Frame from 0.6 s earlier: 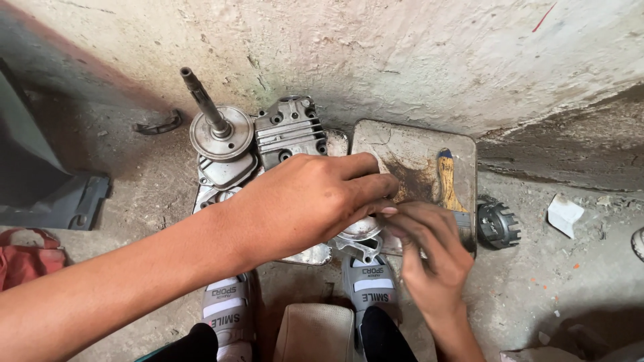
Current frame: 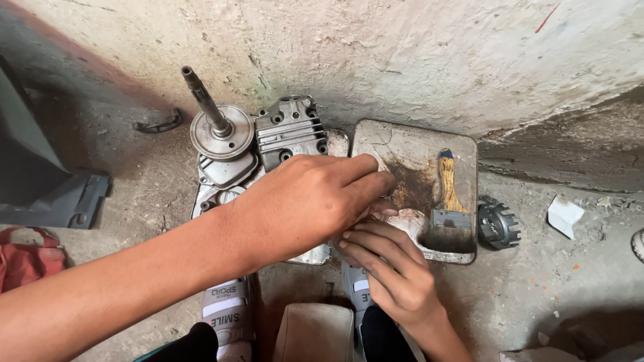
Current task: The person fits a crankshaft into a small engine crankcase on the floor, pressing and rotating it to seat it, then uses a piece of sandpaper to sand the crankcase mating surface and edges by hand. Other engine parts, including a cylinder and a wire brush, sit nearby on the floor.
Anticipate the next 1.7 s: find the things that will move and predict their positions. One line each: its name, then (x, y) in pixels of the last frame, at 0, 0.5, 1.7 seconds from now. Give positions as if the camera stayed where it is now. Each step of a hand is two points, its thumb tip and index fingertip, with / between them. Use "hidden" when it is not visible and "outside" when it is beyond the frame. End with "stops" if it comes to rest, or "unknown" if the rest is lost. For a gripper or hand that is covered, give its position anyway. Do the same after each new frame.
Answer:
right hand: (370, 262)/(349, 240) (397, 228)/(388, 212) (388, 243)/(373, 220)

